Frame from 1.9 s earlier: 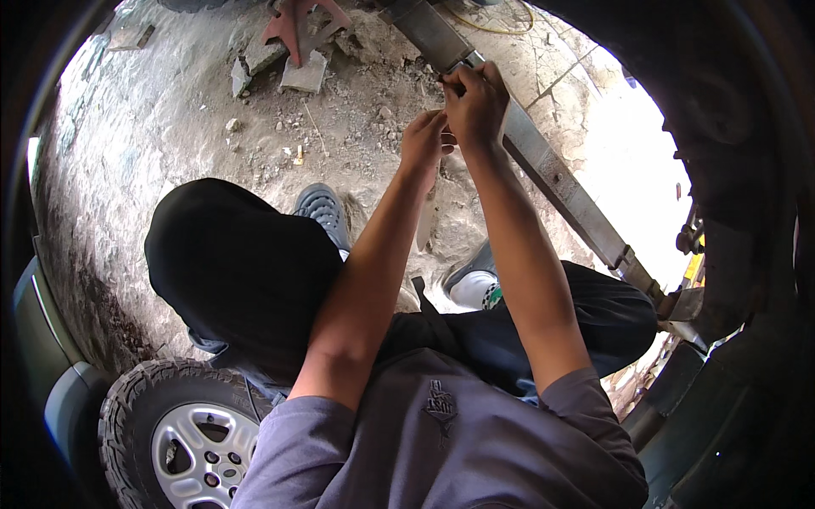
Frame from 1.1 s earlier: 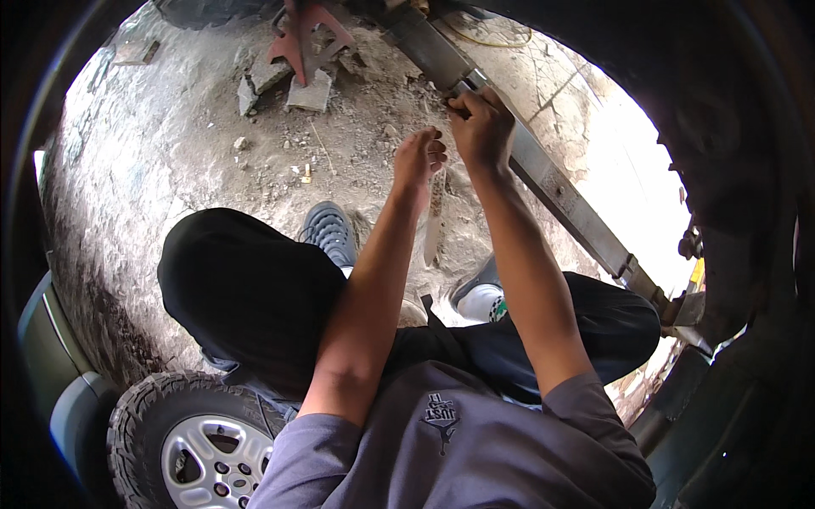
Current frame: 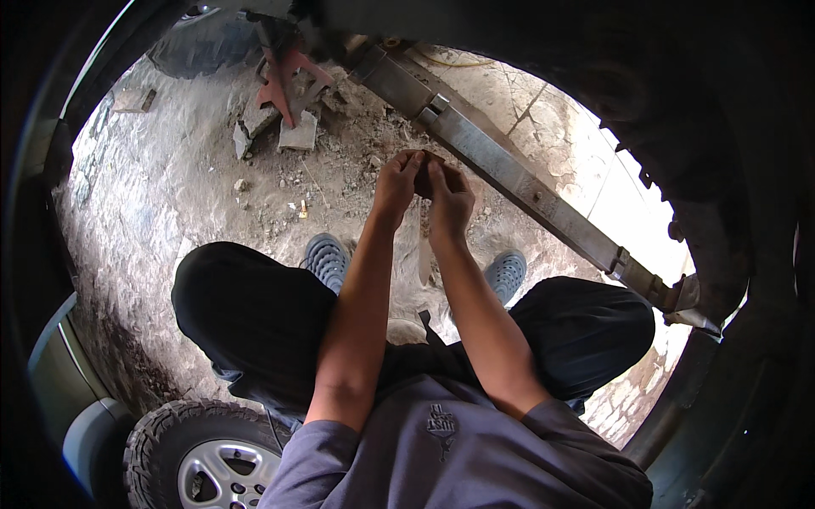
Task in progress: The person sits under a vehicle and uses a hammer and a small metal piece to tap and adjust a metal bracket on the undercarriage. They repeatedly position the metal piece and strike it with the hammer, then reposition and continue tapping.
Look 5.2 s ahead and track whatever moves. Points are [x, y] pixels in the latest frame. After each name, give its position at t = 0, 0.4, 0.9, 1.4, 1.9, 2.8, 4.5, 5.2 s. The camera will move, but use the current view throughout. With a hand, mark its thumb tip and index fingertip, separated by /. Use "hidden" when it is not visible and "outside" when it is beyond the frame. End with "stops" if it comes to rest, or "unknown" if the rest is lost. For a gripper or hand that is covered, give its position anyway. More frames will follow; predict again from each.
small dark brown piece of sandpaper: [424, 178] [423, 171] [427, 167] [428, 139] [430, 136] [426, 133] [431, 140] [432, 132]
left hand: [422, 154]/[429, 156] [421, 153]/[422, 152] [423, 149]/[425, 150] [420, 123]/[419, 141] [422, 116]/[412, 141] [419, 111]/[408, 131] [422, 121]/[416, 142] [422, 113]/[418, 134]
right hand: [435, 165]/[435, 163] [429, 163]/[440, 153] [437, 153]/[443, 149] [434, 118]/[441, 122] [430, 115]/[442, 123] [427, 110]/[444, 119] [434, 120]/[453, 127] [429, 111]/[449, 120]

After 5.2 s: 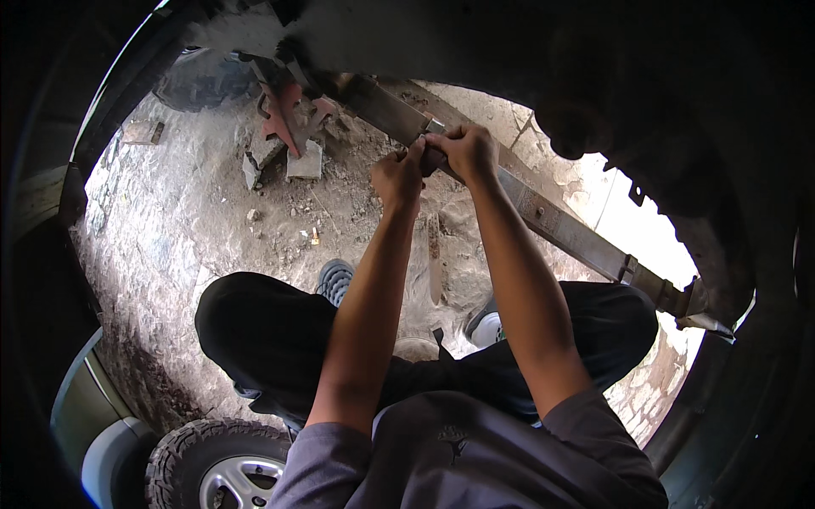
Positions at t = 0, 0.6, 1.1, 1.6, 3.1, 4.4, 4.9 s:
left hand: [420, 140]/[419, 160] [420, 144]/[419, 164] [418, 144]/[421, 168] [420, 134]/[420, 159] [418, 144]/[418, 167] [413, 136]/[413, 158] [406, 145]/[402, 163]

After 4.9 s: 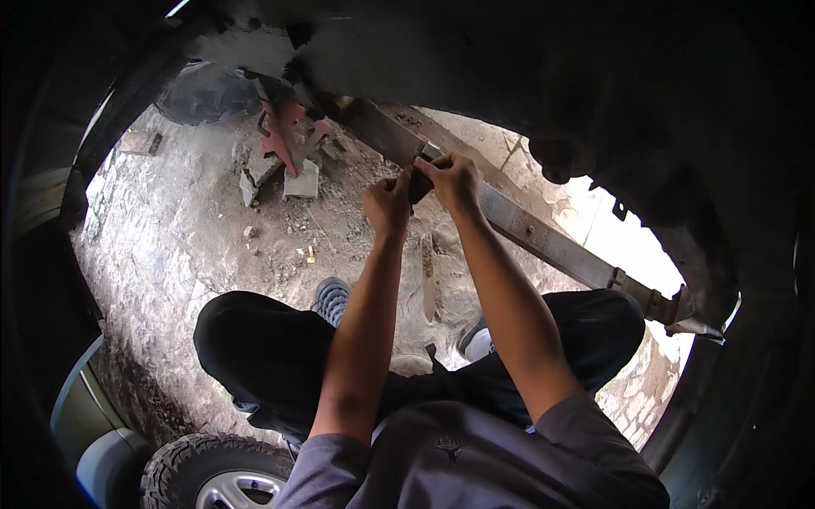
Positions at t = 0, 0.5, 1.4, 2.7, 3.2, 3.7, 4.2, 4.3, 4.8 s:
small dark brown piece of sandpaper: [419, 182] [424, 172] [443, 158] [450, 149] [441, 138] [445, 140] [454, 149] [449, 143] [447, 140]
left hand: [404, 164]/[399, 182] [412, 155]/[406, 176] [400, 165]/[405, 179] [405, 144]/[379, 137] stops
right hand: [416, 162]/[435, 170] [420, 153]/[439, 157] [439, 140]/[441, 142] [428, 154]/[444, 148] [421, 146]/[435, 139] [425, 149]/[440, 143] [434, 161]/[451, 149] [429, 154]/[444, 144] [428, 149]/[443, 143]

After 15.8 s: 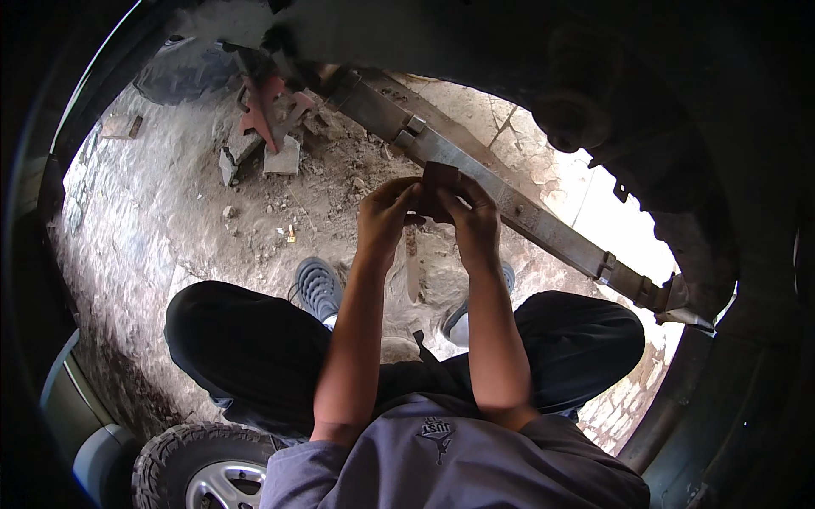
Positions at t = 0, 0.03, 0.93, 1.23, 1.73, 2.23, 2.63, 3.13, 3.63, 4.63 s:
small dark brown piece of sandpaper: [438, 191] [439, 189] [434, 197] [433, 200] [427, 210] [411, 225] [422, 218] [423, 208] [415, 213] [423, 237]
left hand: [417, 187]/[420, 179] [419, 187]/[423, 180] [421, 195]/[421, 183] [420, 197]/[420, 185] [416, 194]/[413, 183] [400, 215]/[403, 201] [395, 199]/[402, 192] [398, 212]/[396, 195] [400, 220]/[398, 195] [414, 248]/[416, 232]
right hand: [440, 191]/[443, 173] [443, 191]/[446, 174] [443, 191]/[445, 169] [440, 194]/[438, 176] [435, 202]/[429, 185] [423, 218]/[414, 201] [430, 217]/[416, 203] [435, 209]/[419, 198] [414, 220]/[412, 206] [435, 215]/[408, 225]

